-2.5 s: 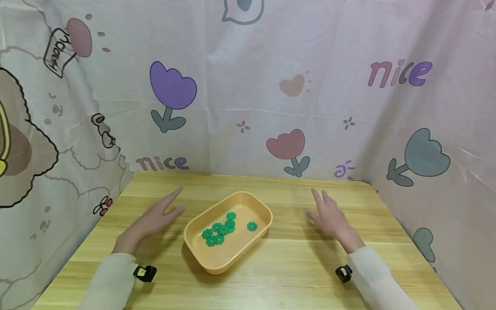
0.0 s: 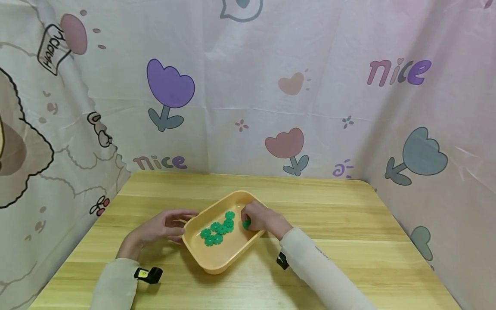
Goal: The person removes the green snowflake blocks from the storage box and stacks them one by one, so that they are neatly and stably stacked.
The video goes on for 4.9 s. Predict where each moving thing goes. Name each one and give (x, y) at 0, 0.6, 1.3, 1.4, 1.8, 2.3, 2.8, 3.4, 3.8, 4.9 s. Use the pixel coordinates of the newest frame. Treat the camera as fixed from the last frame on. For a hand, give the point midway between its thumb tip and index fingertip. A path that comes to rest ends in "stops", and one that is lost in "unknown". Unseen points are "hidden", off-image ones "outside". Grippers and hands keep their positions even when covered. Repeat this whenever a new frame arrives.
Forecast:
green snowflake block: (246, 224) (248, 216) (269, 212) (273, 212) (285, 216) (292, 223) (295, 228) (294, 229) (294, 229) hidden
right hand: (245, 227) (242, 220) (263, 216) (267, 216) (280, 221) (288, 227) (291, 234) (290, 233) (289, 231) (238, 219)

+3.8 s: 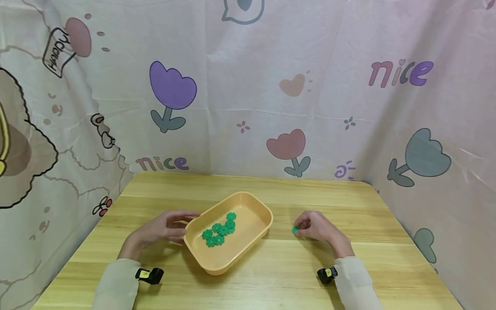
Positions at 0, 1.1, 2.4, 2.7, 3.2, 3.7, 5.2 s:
green snowflake block: (229, 226) (229, 226) (227, 226) (227, 225) (227, 224) (233, 221) (280, 219)
right hand: (291, 232) (239, 220) (216, 233) (216, 233) (215, 230) (225, 225) (274, 223)

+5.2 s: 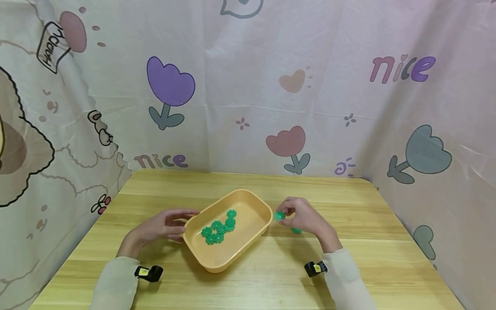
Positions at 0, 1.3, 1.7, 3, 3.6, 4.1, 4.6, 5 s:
green snowflake block: (280, 216) (296, 226) stops
right hand: (274, 221) (291, 230) (291, 231) (291, 232) (291, 232) (284, 222) (255, 214) (237, 219)

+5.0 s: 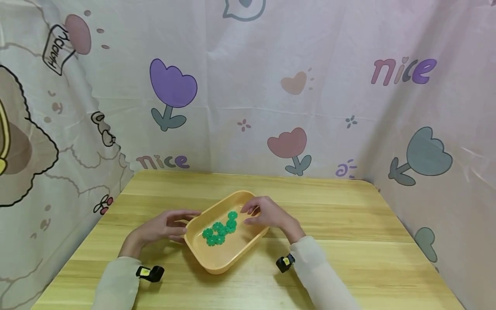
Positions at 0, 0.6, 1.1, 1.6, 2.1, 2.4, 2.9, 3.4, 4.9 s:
green snowflake block: (231, 224) (231, 224) (232, 224) (234, 222) (238, 220) (244, 217) (259, 212) (278, 215) (298, 226)
right hand: (238, 220) (226, 228) (225, 229) (224, 228) (229, 226) (235, 223) (251, 218) (269, 220) (291, 232)

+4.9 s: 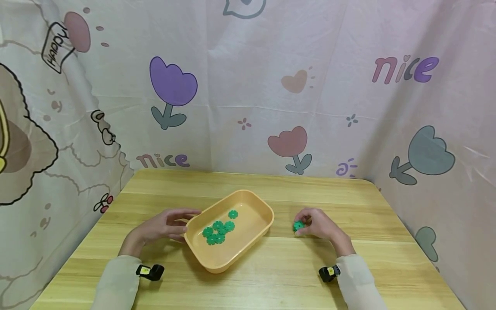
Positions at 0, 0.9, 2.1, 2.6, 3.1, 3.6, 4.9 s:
right hand: (291, 231) (291, 233) (290, 233) (287, 226) (263, 215) (235, 220) (222, 231)

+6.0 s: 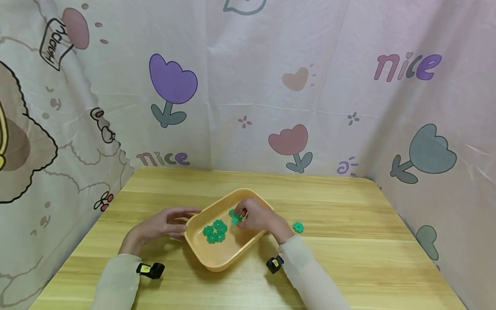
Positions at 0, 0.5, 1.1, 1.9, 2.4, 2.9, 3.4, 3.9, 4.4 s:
green snowflake block: (236, 220) (254, 211) (277, 212) (295, 219) (298, 224) stops
right hand: (230, 223) (249, 215) (272, 216) (291, 223) (295, 227) stops

